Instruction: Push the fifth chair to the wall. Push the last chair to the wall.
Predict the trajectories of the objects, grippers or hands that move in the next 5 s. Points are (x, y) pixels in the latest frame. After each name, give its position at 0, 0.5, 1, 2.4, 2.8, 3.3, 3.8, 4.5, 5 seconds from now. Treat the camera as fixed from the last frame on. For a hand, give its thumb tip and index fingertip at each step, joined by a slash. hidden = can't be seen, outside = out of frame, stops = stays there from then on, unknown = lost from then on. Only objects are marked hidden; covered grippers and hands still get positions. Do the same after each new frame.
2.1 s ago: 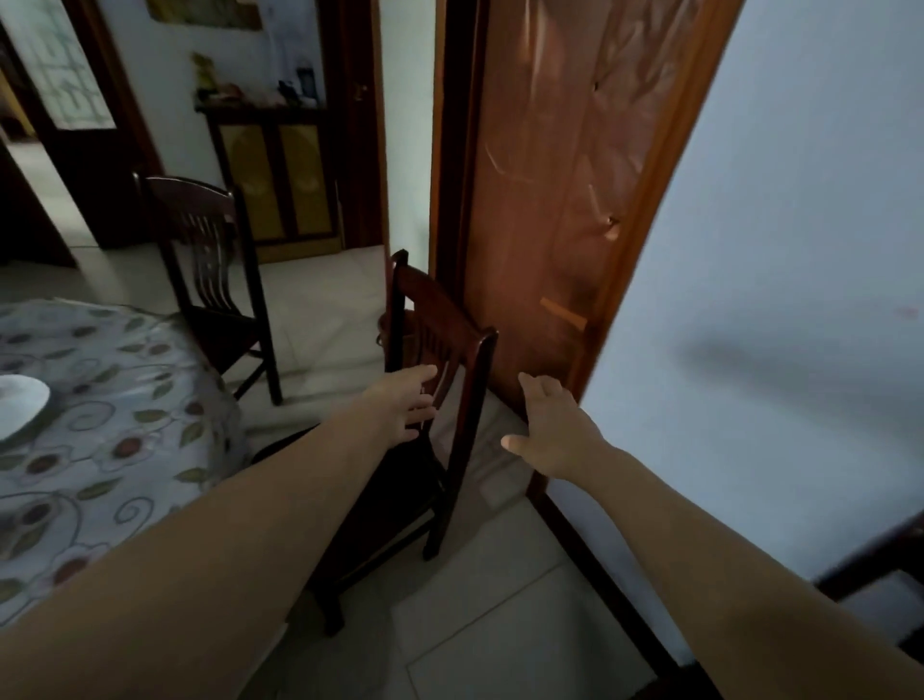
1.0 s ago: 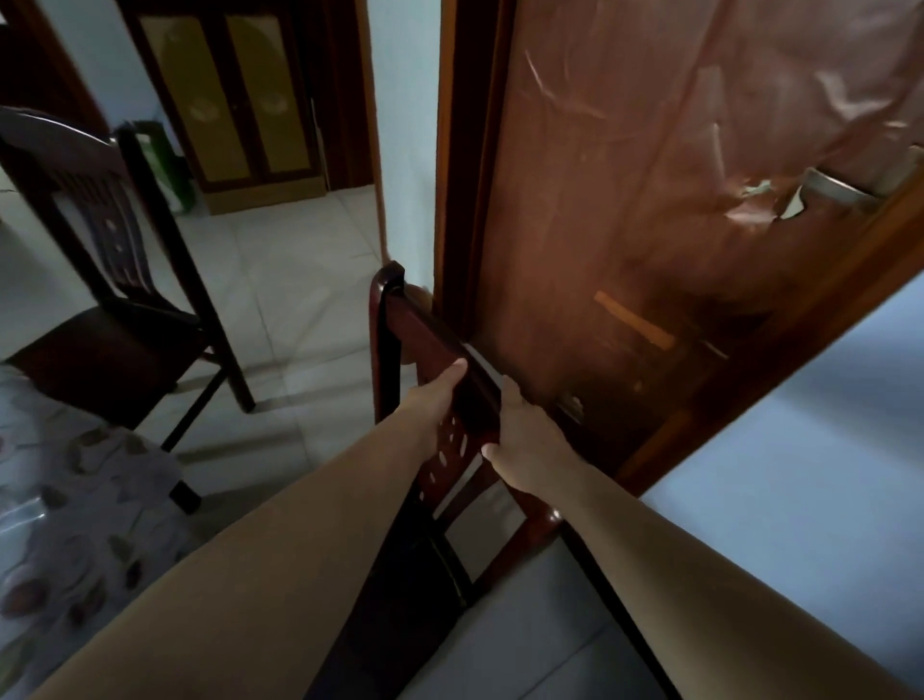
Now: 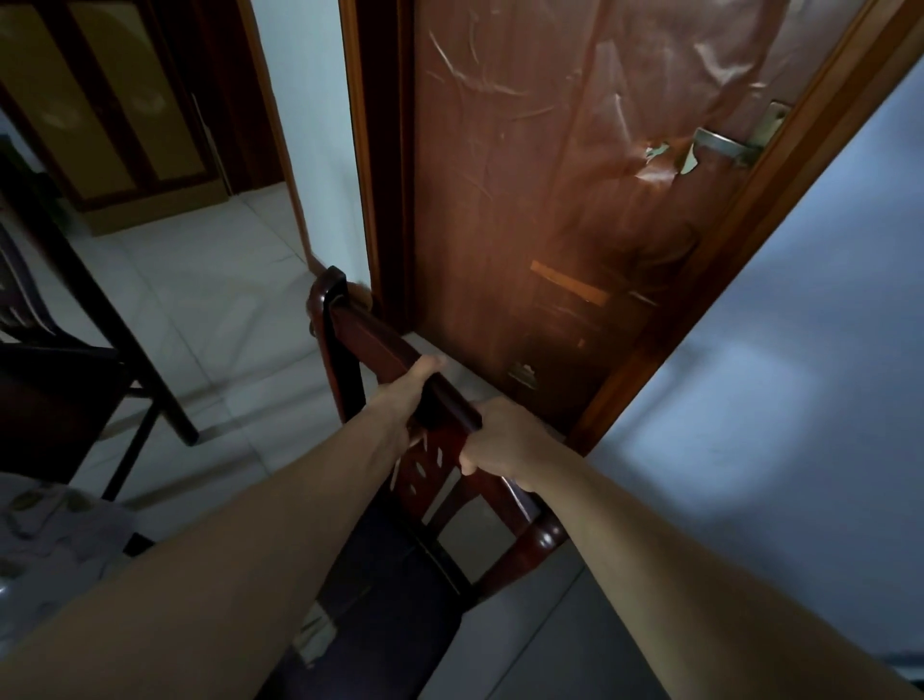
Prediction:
dark wooden chair with a sticker on its seat: (419, 517) (476, 484) (601, 546) (712, 558) (718, 550) (725, 551) (742, 564) (738, 574) (738, 574)
left hand: (447, 356)/(431, 380) (493, 333)/(475, 372) (752, 395)/(716, 430) (913, 432)/(848, 454) (916, 411)/(843, 435) (923, 413)/(848, 441) outside/(880, 457) (814, 464)/(738, 474) (488, 391)/(459, 414)
right hand: (466, 470)/(449, 441) (539, 478)/(511, 441) (810, 579)/(747, 500) outside outside outside outside (873, 562)/(899, 466) (557, 482)/(587, 374)

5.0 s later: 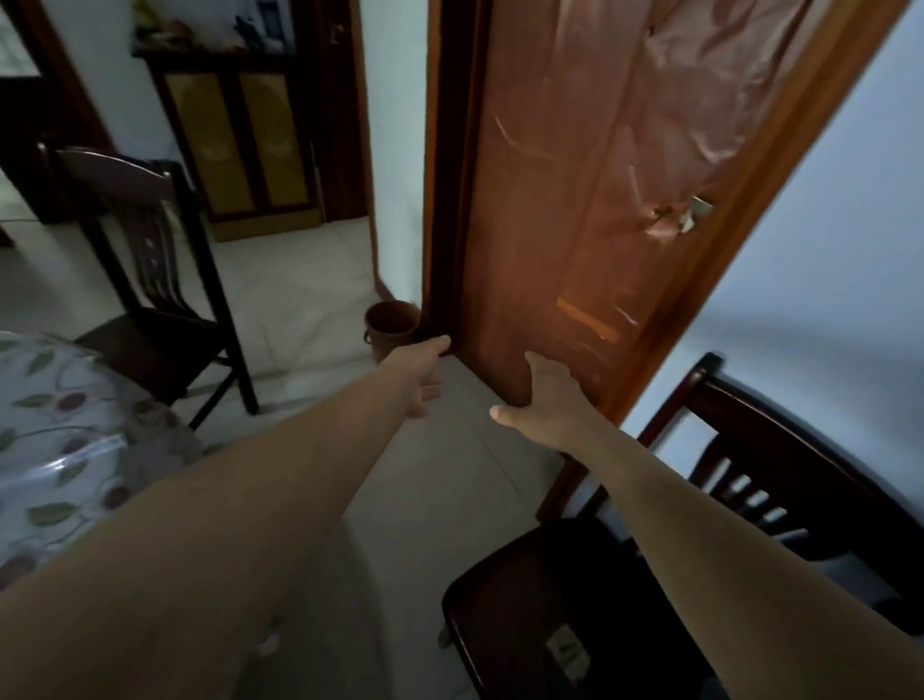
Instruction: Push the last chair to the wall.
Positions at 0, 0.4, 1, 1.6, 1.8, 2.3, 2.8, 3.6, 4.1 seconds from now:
dark wooden chair with a plain seat: (162, 306) (162, 306) (162, 306) (162, 306) (162, 306) (162, 306) (179, 305) (165, 259) (242, 214)
left hand: (452, 340)/(438, 364) (251, 286)/(255, 314) (157, 207)/(162, 240) (87, 156)/(95, 180) (82, 141)/(91, 164) (97, 139)/(109, 151) (116, 148)/(124, 178) (96, 117)/(96, 128) (199, 91)/(198, 98)
right hand: (487, 407)/(529, 346) (303, 337)/(341, 281) (210, 232)/(230, 192) (133, 182)/(143, 150) (118, 164)/(127, 134) (132, 167)/(130, 144) (130, 178)/(132, 178) (121, 140)/(107, 134) (208, 111)/(202, 108)

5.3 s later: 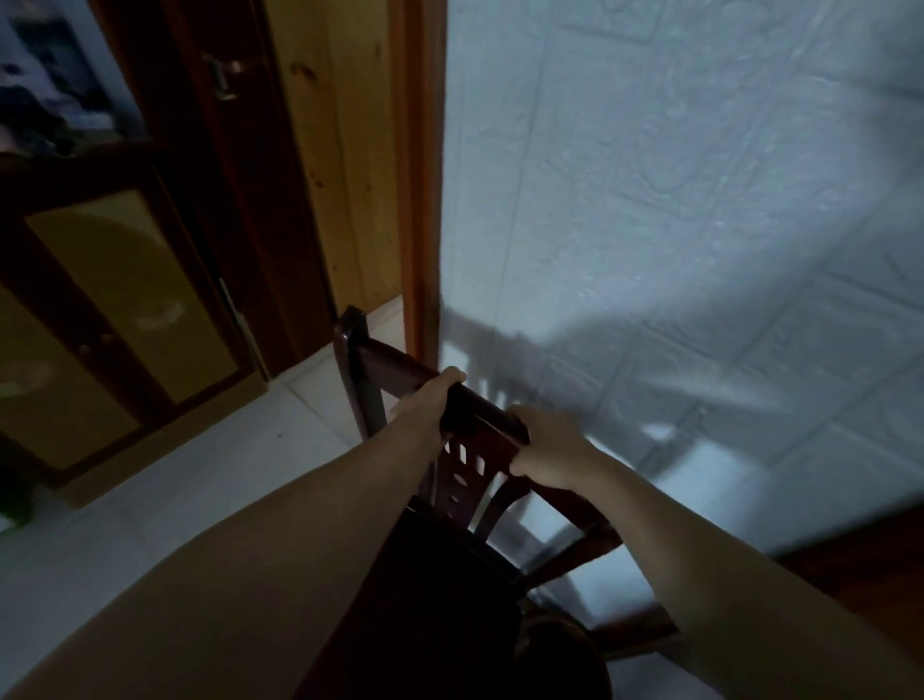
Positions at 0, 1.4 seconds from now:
dark wooden chair with a plain seat: (450, 522) (462, 541)
left hand: (468, 375)/(455, 394) (515, 363)/(493, 393)
right hand: (515, 459)/(497, 441) (544, 432)/(560, 409)

